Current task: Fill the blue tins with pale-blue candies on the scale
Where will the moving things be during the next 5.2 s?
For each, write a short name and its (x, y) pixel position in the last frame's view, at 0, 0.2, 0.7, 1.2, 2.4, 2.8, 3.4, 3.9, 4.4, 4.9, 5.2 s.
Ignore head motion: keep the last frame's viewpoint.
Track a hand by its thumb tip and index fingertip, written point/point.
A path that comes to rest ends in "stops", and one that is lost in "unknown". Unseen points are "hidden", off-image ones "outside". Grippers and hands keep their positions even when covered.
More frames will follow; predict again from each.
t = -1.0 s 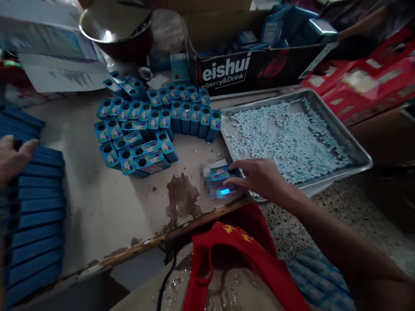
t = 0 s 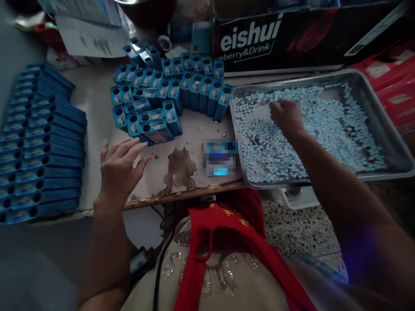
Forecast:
blue candy tin: (221, 151) (221, 151) (245, 131) (262, 131) (220, 148) (220, 148) (220, 148) (256, 127) (246, 121) (221, 140) (222, 148)
handful of pale-blue candies: hidden (292, 127) (292, 118) (302, 117) hidden hidden hidden hidden hidden hidden hidden
handful of pale-blue candies: hidden hidden hidden hidden hidden (291, 142) (268, 133) stops
left hand: (151, 154)/(148, 145) (178, 159)/(169, 140) (244, 140)/(243, 124) (263, 140)/(262, 125) (206, 157)/(192, 133) (202, 158)/(193, 143) (220, 158)/(210, 144) (245, 122)/(257, 124) (233, 121)/(245, 117) (223, 151)/(207, 139) (219, 159)/(201, 138)
right hand: (270, 107)/(266, 115) (287, 113)/(293, 120) (312, 83)/(295, 108) (327, 73)/(298, 98) (259, 154)/(259, 141) (279, 129)/(279, 141) (267, 121)/(270, 125) (267, 112)/(271, 122) (272, 112)/(276, 117) (265, 121)/(272, 120) (267, 116)/(269, 117)

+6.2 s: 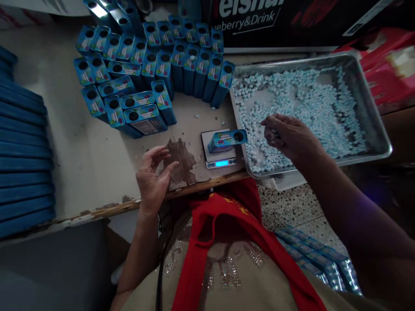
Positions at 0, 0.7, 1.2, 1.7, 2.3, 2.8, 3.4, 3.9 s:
blue candy tin: (226, 141) (229, 138) (257, 119) (231, 135) (230, 139) (230, 139) (228, 136) outside
left hand: (179, 161)/(163, 148) (222, 148)/(218, 133) (230, 122)/(244, 113) (228, 148)/(213, 134) (184, 149)/(175, 138) (193, 146)/(186, 135) (226, 146)/(214, 126) (53, 87)/outside
right hand: (256, 117)/(262, 125) (271, 109)/(260, 122) (269, 105)/(265, 119) (257, 123)/(256, 121) (239, 124)/(238, 124) (243, 125)/(242, 124) (244, 124)/(239, 123) (197, 117)/(181, 108)

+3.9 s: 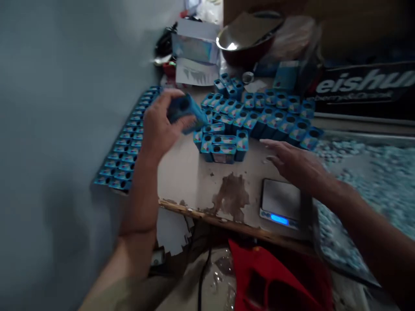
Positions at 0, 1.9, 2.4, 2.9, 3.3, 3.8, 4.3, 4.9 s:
blue candy tin: (241, 145) (241, 145) (241, 145) (241, 145) (314, 182) (355, 186) (291, 187) (295, 188)
right hand: (270, 158)/(257, 147) (342, 218)/(348, 194) (317, 215)/(315, 183) unknown

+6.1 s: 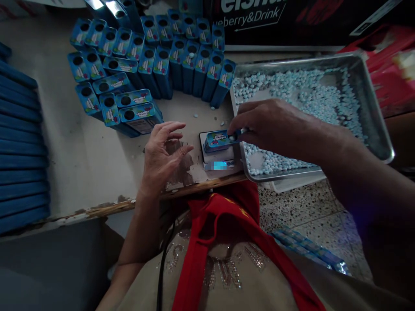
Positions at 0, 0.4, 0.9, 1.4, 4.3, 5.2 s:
left hand: (195, 145)/(185, 126) (196, 147)/(189, 131) (213, 146)/(200, 128) (213, 152)/(204, 129) (53, 96)/(7, 58) (177, 154)/(177, 143)
right hand: (241, 131)/(230, 141) (243, 126)/(234, 132) (246, 127)/(234, 134) (238, 131)/(229, 141) unknown

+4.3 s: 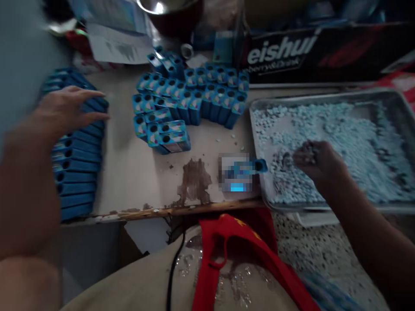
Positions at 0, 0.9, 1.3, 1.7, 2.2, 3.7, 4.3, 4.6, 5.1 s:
left hand: (123, 121)/(103, 96) (203, 172)/(204, 162) (198, 173)/(199, 162) (198, 171)/(200, 162) (242, 170)/(238, 156) (265, 165)/(264, 155) (240, 156)/(230, 153) (236, 159)/(231, 156) (233, 159)/(222, 156)

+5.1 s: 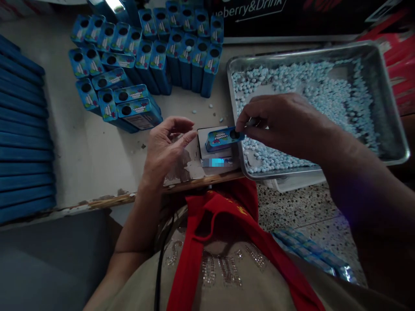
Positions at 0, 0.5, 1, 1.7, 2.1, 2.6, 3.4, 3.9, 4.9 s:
blue candy tin: (224, 138) (224, 138) (224, 138) (224, 138) (224, 138) (224, 138) (205, 131) outside hidden
blue candy tin: (139, 113) (139, 113) (139, 113) (139, 113) (139, 113) (139, 113) (139, 113) (142, 124) (210, 139)
left hand: (202, 131)/(191, 129) (191, 132)/(183, 130) (191, 132)/(181, 130) (195, 138)/(188, 133) (207, 139)/(196, 135) (211, 139)/(198, 134) (203, 140)/(206, 123) outside unknown
right hand: (235, 137)/(241, 137) (238, 133)/(235, 139) (255, 145)/(250, 138) (257, 140)/(259, 139) (251, 123)/(250, 123) (240, 129)/(234, 134) (227, 114)/(227, 119) (141, 132)/(141, 138) (222, 143)/(226, 146)

